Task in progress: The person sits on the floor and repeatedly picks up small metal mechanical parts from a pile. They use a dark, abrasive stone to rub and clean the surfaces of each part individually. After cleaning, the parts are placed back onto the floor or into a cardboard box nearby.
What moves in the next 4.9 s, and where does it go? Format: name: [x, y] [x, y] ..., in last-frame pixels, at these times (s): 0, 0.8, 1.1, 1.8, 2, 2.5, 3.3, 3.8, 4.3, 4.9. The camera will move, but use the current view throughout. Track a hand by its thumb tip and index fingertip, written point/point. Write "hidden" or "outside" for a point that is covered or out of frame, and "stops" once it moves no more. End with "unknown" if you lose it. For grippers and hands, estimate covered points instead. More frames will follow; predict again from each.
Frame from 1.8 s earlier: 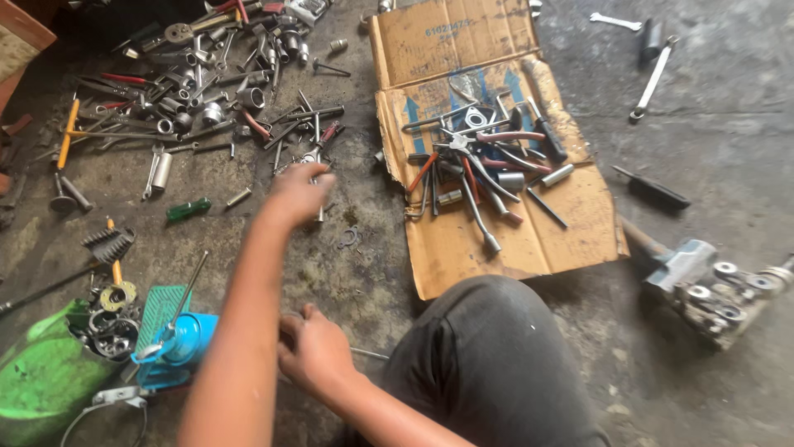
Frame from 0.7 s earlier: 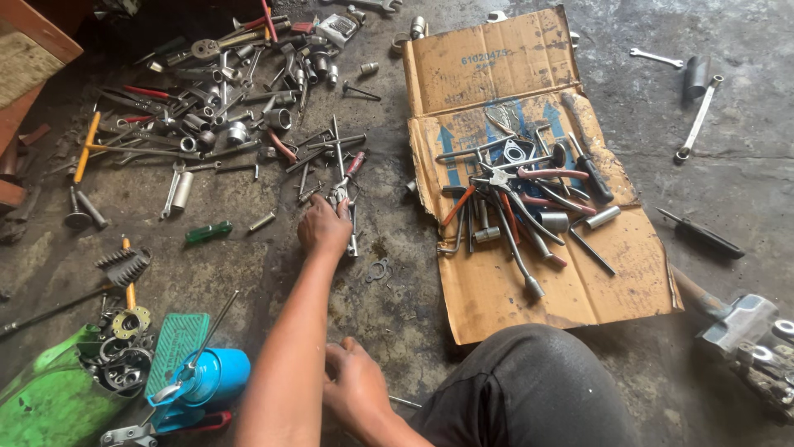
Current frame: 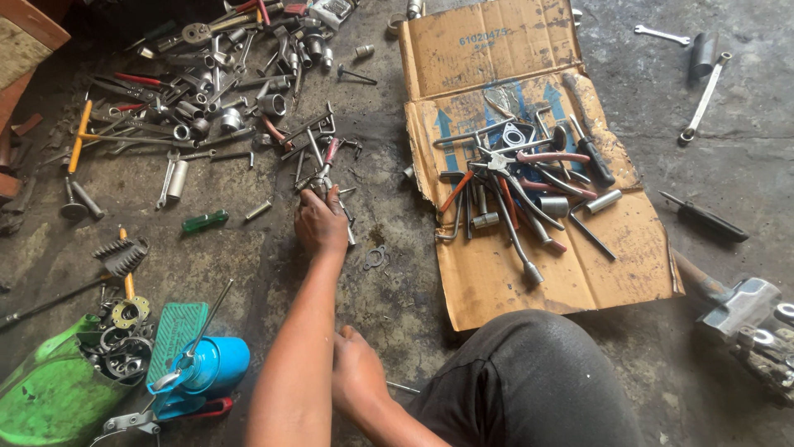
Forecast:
long steel T-handle wrench: [319, 158] [330, 168] [329, 170] [331, 165] [334, 171] [327, 162] [356, 188] [415, 217] [415, 217] [412, 176]
ratchet with reddish handle: [329, 159] [338, 160] [338, 160] [338, 160] [339, 160] [331, 160] [318, 159] [269, 198] [270, 192] [271, 186]
small slim steel socket: [258, 211] [258, 211] [258, 211] [258, 211] [258, 211] [258, 211] [258, 211] [232, 239] [202, 271] [225, 252]
steel Y-shaped socket wrench: [346, 228] [344, 229] [344, 230] [344, 230] [346, 231] [336, 183] hidden hidden hidden [292, 204]
left hand: [334, 185]/[321, 202] [333, 223]/[318, 203] [334, 223]/[317, 189] [336, 224]/[331, 208] [337, 219]/[320, 205] [332, 173]/[302, 170] [290, 146]/[256, 159] [291, 151]/[254, 163] [312, 185]/[299, 167] [359, 196]/[363, 181]
right hand: [307, 359]/[322, 334] [319, 365]/[318, 334] [314, 369]/[314, 336] [316, 370]/[315, 337] [316, 369]/[314, 335] [316, 367]/[314, 337] [327, 367]/[326, 335] [320, 370]/[317, 339] [318, 365]/[315, 335] [317, 360]/[317, 330]

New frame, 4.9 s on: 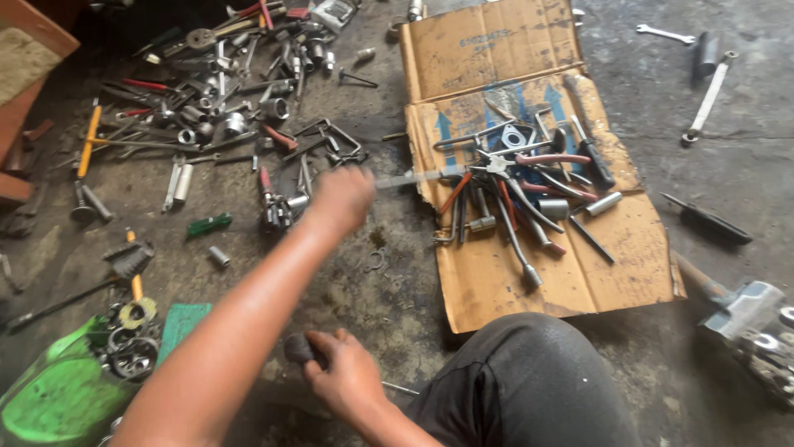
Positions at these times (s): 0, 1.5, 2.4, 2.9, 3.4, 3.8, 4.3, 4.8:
dark abrasive stone: [299, 349] [299, 353] [299, 351] [301, 349] [319, 345] [312, 365] [279, 429] [295, 423]
dark tubular metal socket: hidden hidden hidden hidden [196, 264] [296, 399] [283, 437] outside
long steel T-handle wrench: [407, 179] [326, 114] stops
ratchet with reddish handle: [267, 190] [264, 189] [287, 181] [293, 187] stops
steel Y-shaped socket wrench: [288, 207] [290, 211] [299, 219] [298, 233] stops
left hand: [354, 199]/[358, 184] [282, 233]/[262, 211] [295, 232]/[283, 213] [276, 227]/[271, 214] [210, 250]/[173, 243] [265, 411]/[283, 415] [270, 420]/[280, 433] outside
right hand: [310, 364]/[311, 333] [310, 370]/[308, 338] [309, 369]/[308, 338] [312, 368]/[311, 335] [328, 359]/[331, 328] [321, 384]/[310, 357] [312, 429]/[274, 425] [326, 428]/[299, 411]

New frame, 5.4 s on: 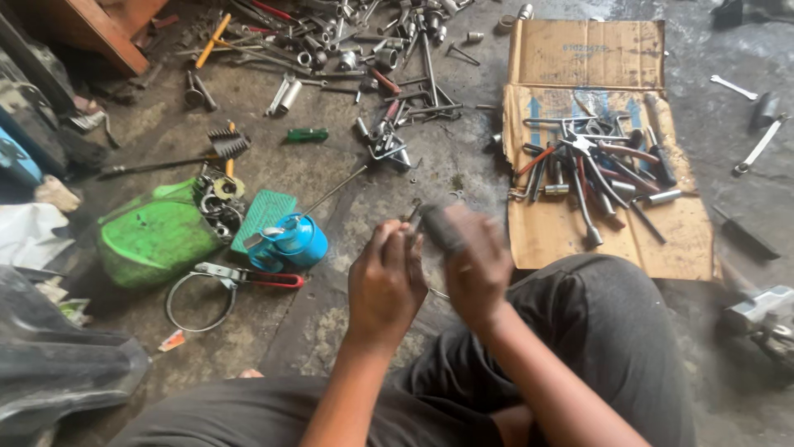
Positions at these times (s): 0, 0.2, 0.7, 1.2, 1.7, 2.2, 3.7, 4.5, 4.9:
dark abrasive stone: [439, 227] [457, 187] [404, 234] [419, 202] [404, 230] [415, 225] [401, 253] [425, 249] [407, 249]
dark tubular metal socket: [412, 217] [424, 220] [375, 249] [397, 235] [390, 248] [397, 242] hidden hidden hidden
left hand: [414, 241]/[409, 232] [422, 241]/[415, 233] [392, 236]/[381, 238] [377, 238]/[381, 253] [390, 246]/[387, 257] [393, 242]/[387, 253] [365, 225]/[396, 251] [390, 223]/[409, 251] [378, 225]/[400, 254]
right hand: [459, 240]/[449, 216] [464, 201]/[463, 183] [424, 251]/[418, 216] [435, 223]/[431, 185] [400, 256]/[404, 226] [410, 242]/[412, 202] [408, 272]/[413, 239] [434, 265]/[443, 235] [417, 255]/[418, 223]

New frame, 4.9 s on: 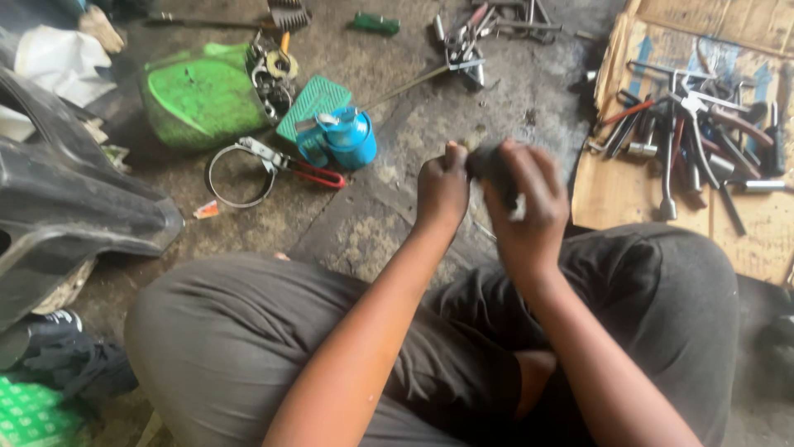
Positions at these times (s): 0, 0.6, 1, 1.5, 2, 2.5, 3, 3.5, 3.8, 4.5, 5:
dark abrasive stone: [491, 165] [508, 151] [527, 157] [530, 158] [510, 148] [525, 148] [531, 133] [552, 138] [551, 124] [547, 127] [545, 145]
dark tubular metal socket: hidden [470, 154] [490, 159] [510, 145] [498, 155] [491, 152] [488, 147] [485, 142] [487, 144] [489, 149] [516, 153]
left hand: [452, 140]/[464, 178] [447, 141]/[462, 175] [480, 143]/[478, 172] [493, 149]/[488, 160] [517, 167]/[506, 125] [491, 157]/[490, 148] [485, 147]/[479, 144] [487, 148]/[477, 142] [489, 148]/[479, 146] [494, 156]/[484, 154] [511, 168]/[513, 158]
right hand: [498, 175]/[516, 138] [504, 166]/[529, 130] [530, 167]/[563, 137] [541, 157]/[547, 146] [521, 153]/[517, 140] [547, 145]/[537, 138] [539, 134]/[546, 112] [572, 134]/[571, 113] [569, 123]/[568, 99] [540, 146]/[547, 111] [545, 159]/[557, 126]

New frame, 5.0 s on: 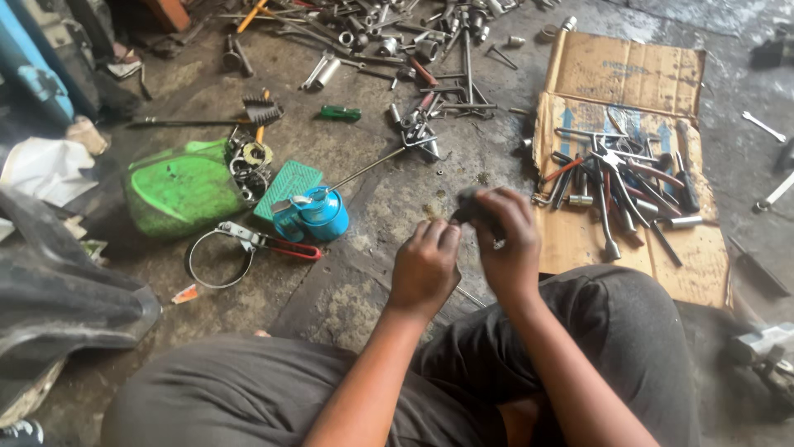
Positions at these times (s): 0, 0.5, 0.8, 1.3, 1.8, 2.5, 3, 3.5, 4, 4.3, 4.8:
dark abrasive stone: [478, 211] [487, 206] [487, 209] [435, 228] [453, 199] [434, 228] [424, 224] stops
dark tubular metal socket: [455, 220] [442, 225] [442, 228] [424, 236] [418, 229] hidden hidden hidden hidden hidden hidden
left hand: [453, 234]/[454, 225] [446, 229]/[439, 230] [428, 221]/[431, 243] [404, 230]/[425, 253] [397, 231]/[417, 251] [402, 228]/[422, 247] [398, 224]/[423, 239] [409, 224]/[422, 250] [412, 226]/[424, 253] [416, 229]/[424, 249] [418, 227]/[424, 250]
right hand: [481, 223]/[484, 196] [482, 223]/[494, 197] [486, 220]/[493, 195] [453, 245]/[440, 224] [464, 217]/[458, 194] [432, 240]/[446, 209] [423, 250]/[436, 207] [444, 247]/[442, 206] [439, 246]/[441, 199] [441, 244]/[445, 209] [447, 246]/[435, 205]

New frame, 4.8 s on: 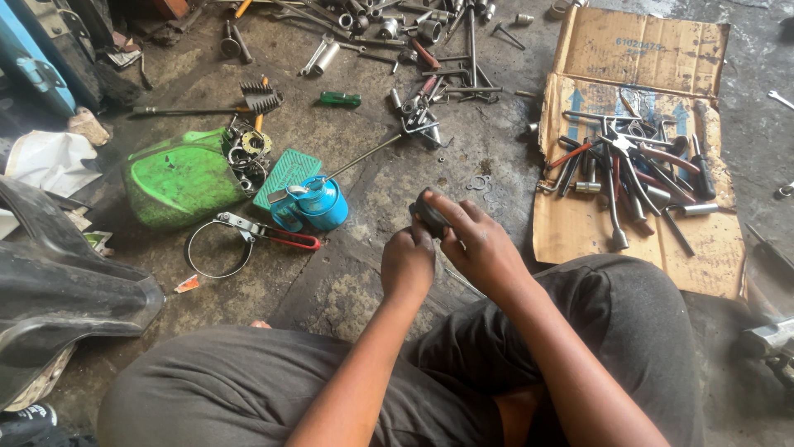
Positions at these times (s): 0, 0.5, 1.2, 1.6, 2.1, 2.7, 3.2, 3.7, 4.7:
dark abrasive stone: [431, 212] [437, 216] [473, 195] [507, 179] [489, 196] [499, 196] [498, 202] [498, 186] [487, 209]
dark tubular metal socket: hidden hidden [434, 217] [443, 210] [448, 213] [467, 220] [467, 223] [447, 221] [451, 225]
left hand: [421, 217]/[427, 241] [425, 219]/[431, 243] [443, 218]/[437, 242] [440, 223]/[430, 218] [456, 225]/[438, 229] [459, 234]/[451, 229] [468, 228]/[452, 228] [431, 215]/[441, 246] [437, 217]/[442, 245]
right hand: [449, 237]/[436, 195] [442, 247]/[433, 207] [483, 213]/[475, 195] [517, 199]/[505, 184] [509, 208]/[505, 191] [514, 206]/[509, 185] [517, 212]/[515, 200] [516, 202]/[514, 188] [511, 214]/[504, 202]

